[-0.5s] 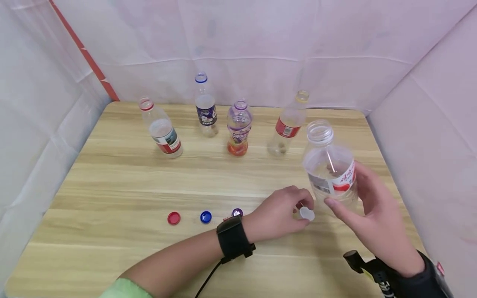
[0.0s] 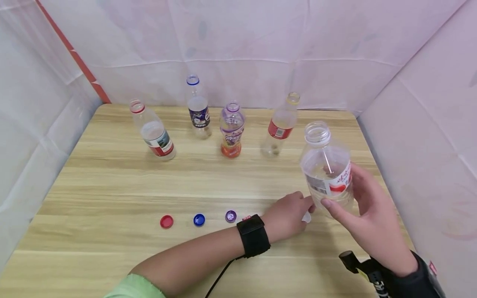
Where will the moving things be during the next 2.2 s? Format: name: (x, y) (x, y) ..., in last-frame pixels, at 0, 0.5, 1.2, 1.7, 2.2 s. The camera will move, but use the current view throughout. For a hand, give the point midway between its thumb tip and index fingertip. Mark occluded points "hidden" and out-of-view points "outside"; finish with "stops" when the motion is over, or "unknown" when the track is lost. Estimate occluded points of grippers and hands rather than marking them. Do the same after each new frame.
clear plastic bottle with white and red label: (326, 172) (325, 172) (344, 127) (320, 111) (314, 106)
left hand: (318, 220) (315, 220) (309, 199) (270, 198) (256, 199)
right hand: (341, 184) (339, 183) (351, 136) (331, 112) (322, 107)

